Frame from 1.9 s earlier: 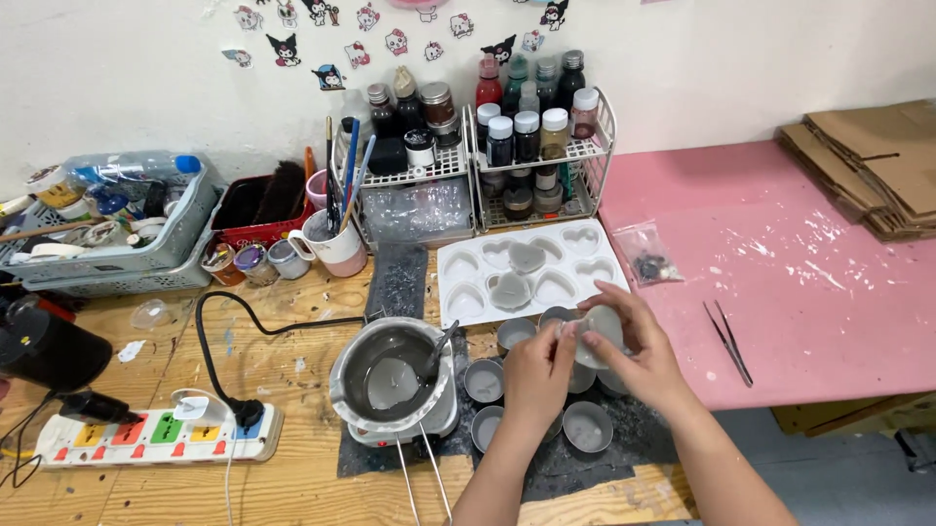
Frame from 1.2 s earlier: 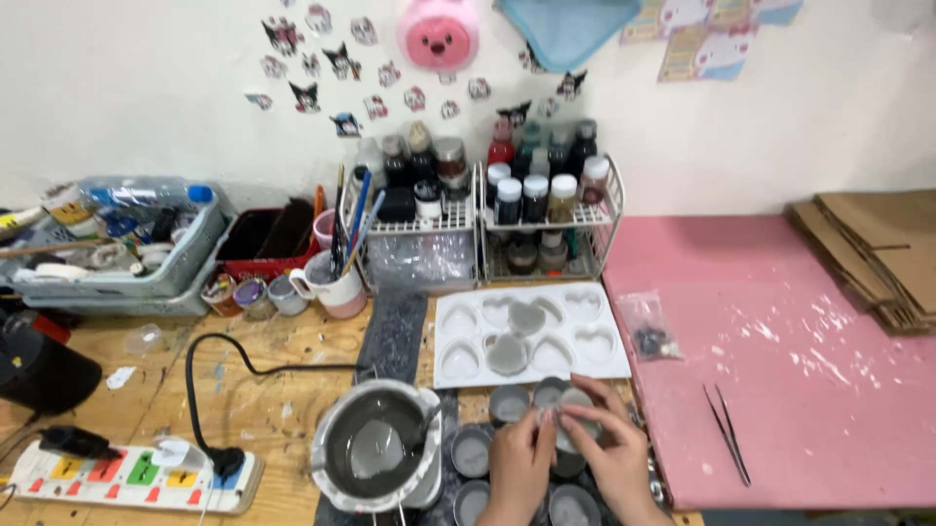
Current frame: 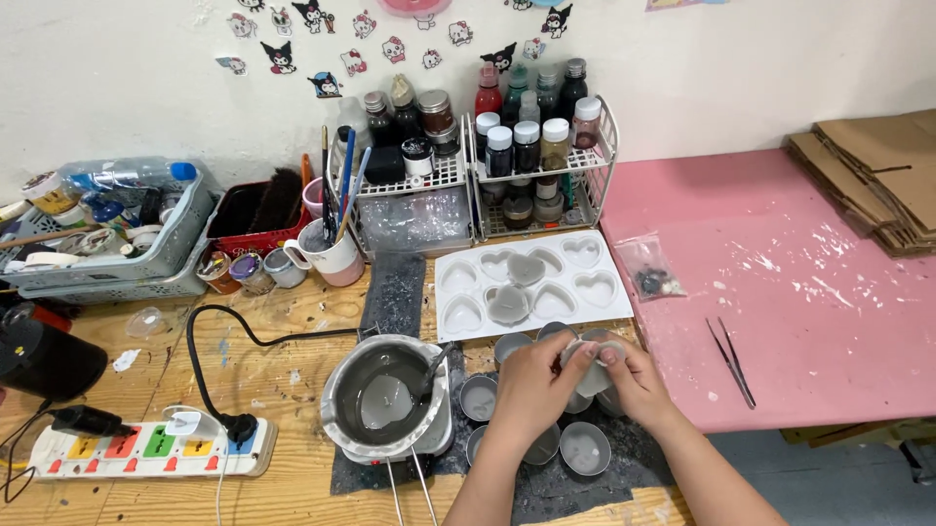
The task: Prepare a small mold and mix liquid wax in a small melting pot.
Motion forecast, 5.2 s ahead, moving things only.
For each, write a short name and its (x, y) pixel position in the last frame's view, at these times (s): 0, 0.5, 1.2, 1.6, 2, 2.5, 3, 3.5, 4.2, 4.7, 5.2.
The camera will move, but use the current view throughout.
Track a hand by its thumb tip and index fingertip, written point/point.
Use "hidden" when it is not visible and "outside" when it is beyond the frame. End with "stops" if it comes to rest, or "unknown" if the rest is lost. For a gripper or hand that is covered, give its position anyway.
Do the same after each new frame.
soft gray wax piece: (589, 368) (588, 376) (601, 396) (612, 396) (608, 395) (607, 395) (607, 391) (599, 385) (601, 376) (602, 389) (609, 397)
left hand: (591, 349)/(573, 362) (576, 344)/(589, 364) (600, 386)/(593, 370) (602, 391)/(581, 394) (614, 402)/(589, 394) (605, 398)/(588, 390) (603, 406)/(584, 392) (590, 376)/(586, 401) (597, 377)/(577, 375) (609, 390)/(595, 393) (587, 402)/(592, 385)
right hand: (606, 355)/(588, 348) (603, 361)/(597, 358) (604, 359)/(597, 383) (596, 356)/(589, 367) (605, 359)/(595, 380) (599, 358)/(593, 378) (595, 350)/(588, 356) (590, 393)/(599, 374) (612, 373)/(609, 389) (601, 385)/(610, 380) (655, 447)/(605, 381)

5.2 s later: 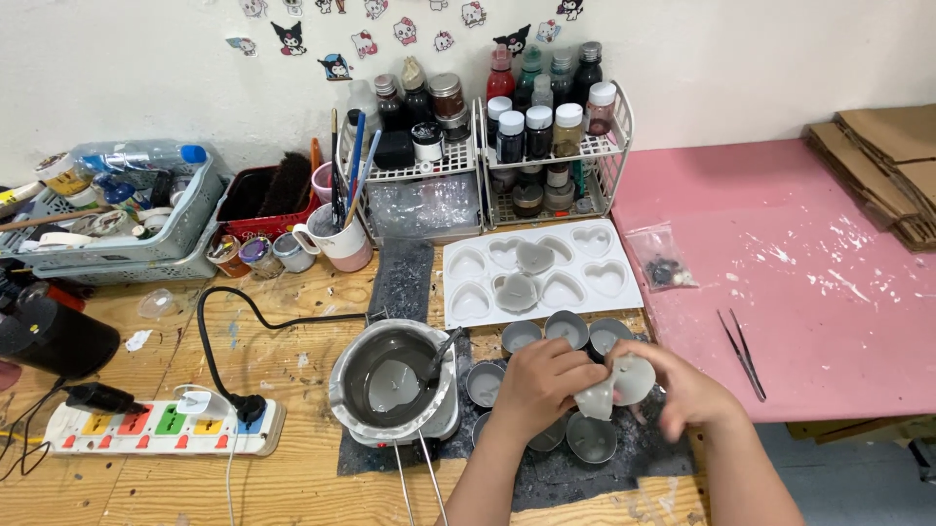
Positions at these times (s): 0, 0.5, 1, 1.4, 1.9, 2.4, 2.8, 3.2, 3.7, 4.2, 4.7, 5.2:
soft gray wax piece: (616, 387) (618, 367) (614, 366) (614, 366) (626, 394) (643, 407) (658, 412) (633, 376) (612, 366) (597, 396) (612, 367) (617, 382)
left hand: (593, 391)/(598, 374) (612, 393)/(610, 379) (599, 359)/(608, 376) (606, 361)/(610, 381) (633, 408)/(605, 414) (649, 439)/(624, 437) (659, 467)/(642, 452) (652, 422)/(617, 418) (603, 364)/(596, 343) (604, 359)/(605, 338) (604, 357)/(603, 337) (621, 394)/(626, 369)
right hand: (661, 439)/(612, 372) (621, 380)/(624, 368) (601, 375)/(622, 379) (625, 363)/(621, 385) (647, 376)/(659, 393) (646, 372)/(662, 387) (646, 371)/(664, 385) (671, 319)/(635, 364) (649, 329)/(631, 357) (626, 329)/(605, 370) (634, 335)/(624, 346) (641, 395)/(644, 363)

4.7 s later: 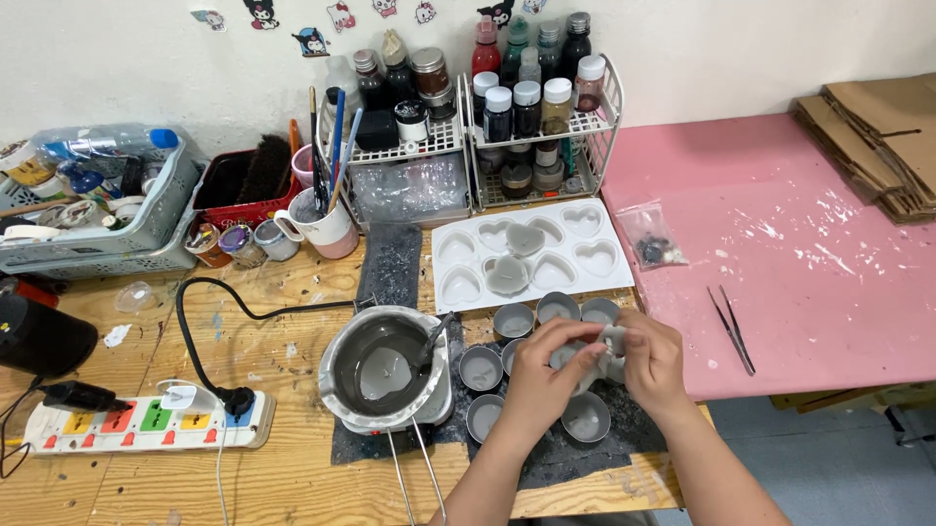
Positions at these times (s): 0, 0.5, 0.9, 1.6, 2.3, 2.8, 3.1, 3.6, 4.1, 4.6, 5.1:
soft gray wax piece: (608, 358) (614, 373) (600, 343) (538, 308) (537, 308) (545, 309) (532, 308) (533, 312) (565, 383) (571, 391) (566, 391)
small candle wick with metal tab: hidden hidden hidden hidden hidden (601, 334) (605, 337) (615, 343) (648, 310) (592, 350) (582, 352)
left hand: (600, 348)/(598, 327) (619, 386)/(623, 360) (586, 353)/(597, 334) (572, 350)/(588, 332) (573, 354)/(589, 336) (579, 353)/(595, 337) (570, 347)/(588, 331) (581, 347)/(593, 332) (567, 337)/(579, 347) (589, 346)/(588, 351) (578, 349)/(577, 356)
right hand: (630, 325)/(618, 335) (639, 386)/(641, 353) (623, 352)/(628, 329) (595, 351)/(606, 347) (607, 335)/(607, 345) (605, 337)/(601, 361) (614, 327)/(618, 347) (633, 339)/(629, 350) (653, 319)/(648, 322) (593, 364)/(595, 347) (584, 361)/(588, 354)

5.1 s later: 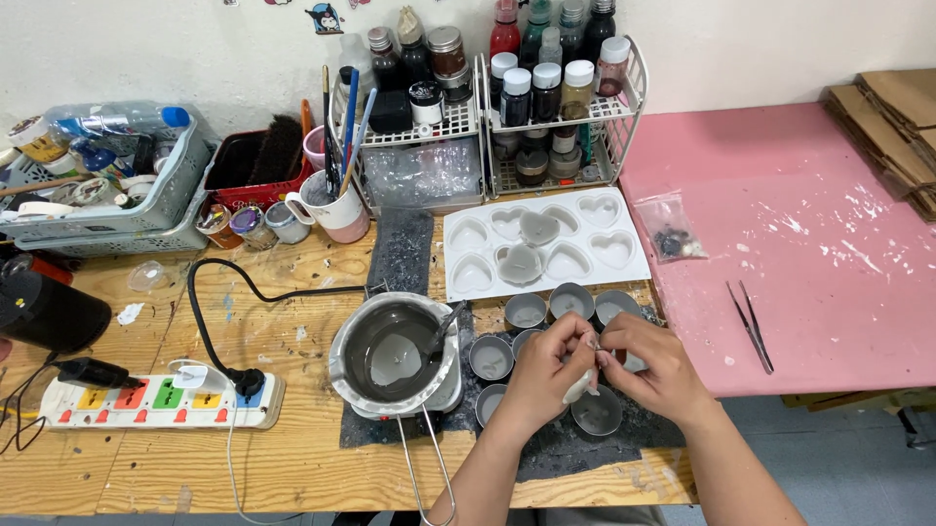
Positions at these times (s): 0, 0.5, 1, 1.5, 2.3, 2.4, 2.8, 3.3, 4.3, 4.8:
soft gray wax piece: (579, 386) (589, 382) (553, 365) (559, 365) (578, 375) (582, 375) (579, 368) (573, 375) (570, 389) (573, 384)
small candle wick with metal tab: (597, 346) (587, 334) (581, 331) (585, 326) (599, 336) (607, 334) (603, 328) (596, 323) (595, 347) (591, 349)
left hand: (593, 343)/(591, 350) (587, 332)/(578, 334) (558, 314)/(568, 330) (583, 318)/(600, 345) (590, 330)/(594, 322) (596, 330)/(598, 322) (586, 327)/(594, 321) (591, 332)/(590, 322) (588, 352)/(591, 331) (587, 349)/(587, 342)
right hand: (598, 356)/(603, 348) (596, 342)/(598, 333) (594, 344)/(600, 320) (594, 347)/(595, 330) (610, 347)/(614, 331) (612, 343)/(617, 323) (613, 339)/(617, 324) (598, 339)/(607, 327) (612, 341)/(602, 342) (611, 342)/(603, 349)

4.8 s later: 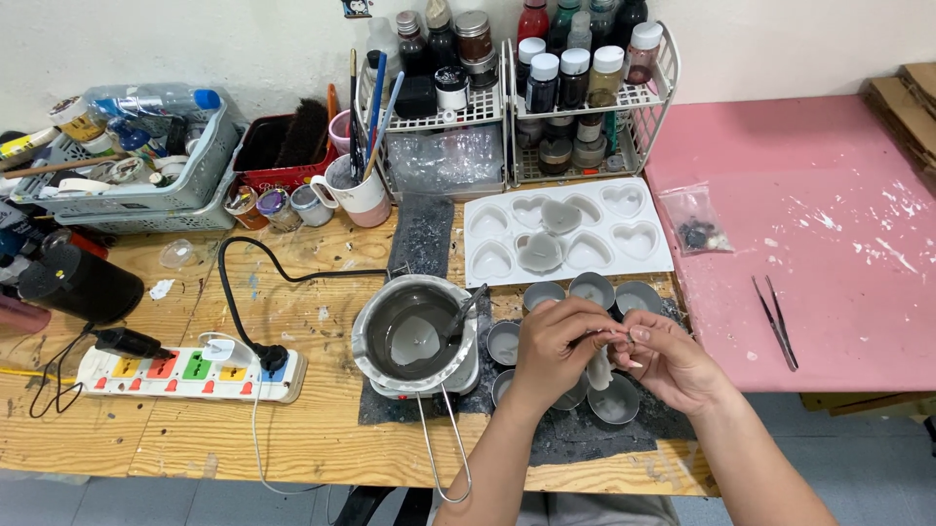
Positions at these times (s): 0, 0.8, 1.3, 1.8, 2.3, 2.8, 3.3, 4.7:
soft gray wax piece: (598, 368) (596, 371) (610, 391) (511, 474) (470, 482) (600, 459) (572, 410) (558, 410)
small candle wick with metal tab: (617, 335) (634, 344) (647, 312) (635, 303) (605, 326) (696, 330) (687, 349) (685, 374)
left hand: (614, 334)/(614, 326) (614, 337)/(615, 330) (623, 332)/(625, 318) (497, 406)/(498, 379) (462, 414)/(453, 384) (604, 403)/(607, 390) (566, 348)/(597, 350) (574, 354)/(606, 358)
right hand: (637, 329)/(628, 336) (650, 340)/(645, 343) (668, 310)/(658, 309) (651, 306)/(647, 306) (620, 341)/(616, 316) (718, 332)/(723, 318) (703, 354)/(698, 342) (633, 376)/(625, 337)

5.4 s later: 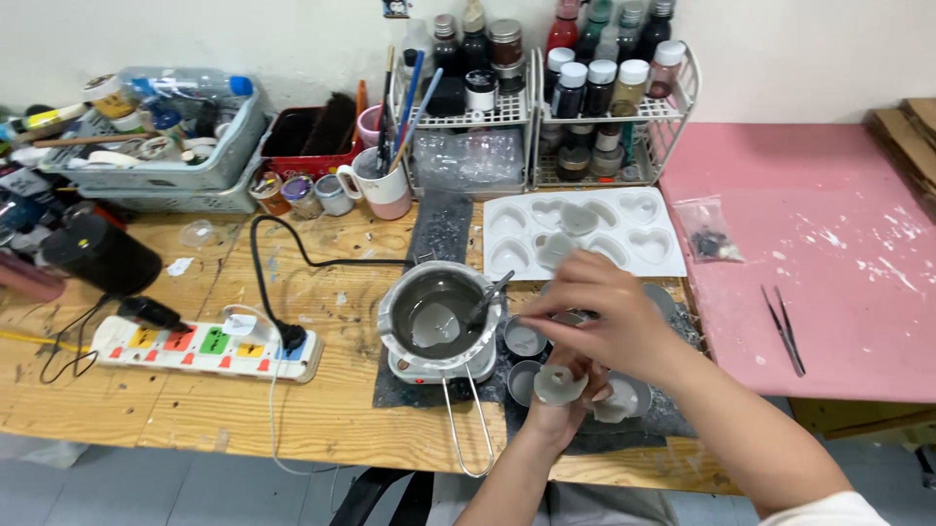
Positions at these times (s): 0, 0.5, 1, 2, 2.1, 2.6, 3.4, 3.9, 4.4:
soft gray wax piece: (565, 387) (566, 370) (556, 361) (615, 346) (629, 357) (628, 346) (637, 401) (640, 414) (635, 445)
left hand: (571, 345)/(591, 352) (573, 317)/(590, 328) (562, 321)/(571, 320) (612, 334)/(621, 336) (619, 342)/(626, 337) (607, 337)/(610, 337) (638, 401)/(625, 392) (654, 437)/(620, 428) (655, 460)/(624, 490)
right hand: (531, 326)/(530, 308) (580, 297)/(569, 274) (601, 374)/(617, 320) (641, 379)/(657, 371) (648, 388)/(667, 373) (644, 378)/(644, 358) (643, 429)/(632, 414) (652, 429)/(648, 410) (673, 426)/(668, 421)

